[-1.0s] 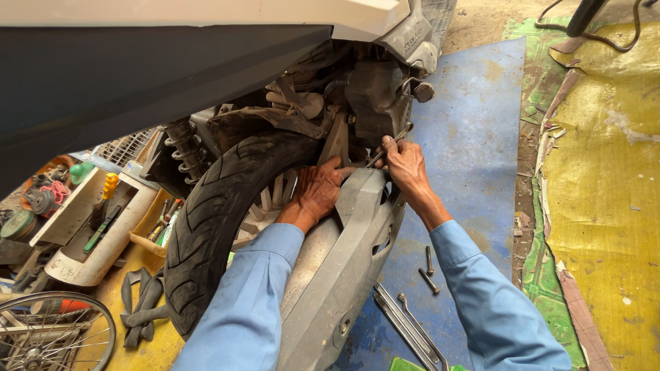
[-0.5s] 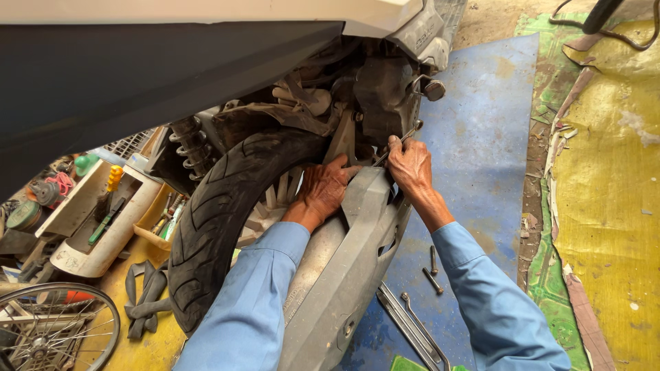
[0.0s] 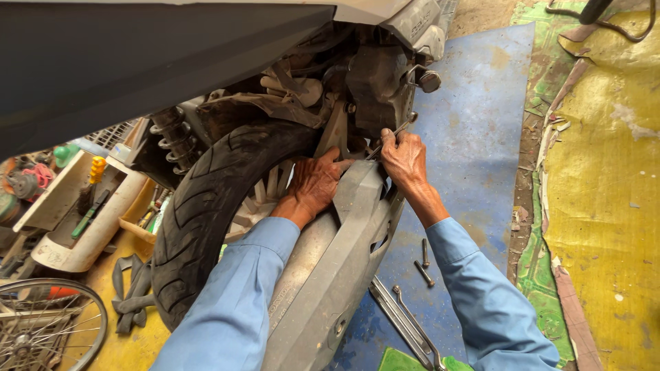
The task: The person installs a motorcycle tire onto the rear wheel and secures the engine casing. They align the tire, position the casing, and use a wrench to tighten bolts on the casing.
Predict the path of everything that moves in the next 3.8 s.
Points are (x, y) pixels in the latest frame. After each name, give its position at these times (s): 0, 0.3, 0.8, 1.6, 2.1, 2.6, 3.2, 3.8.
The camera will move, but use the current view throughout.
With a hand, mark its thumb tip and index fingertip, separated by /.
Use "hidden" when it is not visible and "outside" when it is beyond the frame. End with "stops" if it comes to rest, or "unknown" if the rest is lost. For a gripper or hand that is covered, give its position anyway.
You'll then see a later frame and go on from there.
silver combination wrench: (392, 138) (390, 139) (422, 120) (349, 147) (312, 180) (314, 182) hidden hidden
grey exhaust muffler with casing: (328, 263) (329, 262) (329, 262) (311, 282) (308, 271) (318, 266) (324, 269) (329, 257)
left hand: (351, 175)/(351, 166) (346, 162)/(354, 162) (332, 173)/(354, 156) (337, 167)/(333, 163) (308, 186)/(307, 186) (307, 181)/(306, 182) (336, 173)/(324, 157) (344, 159)/(336, 145)
right hand: (385, 129)/(392, 150) (388, 128)/(383, 145) (433, 108)/(415, 116) (351, 155)/(351, 147) (332, 176)/(339, 157) (348, 166)/(350, 153) (342, 170)/(344, 157) (347, 163)/(352, 151)

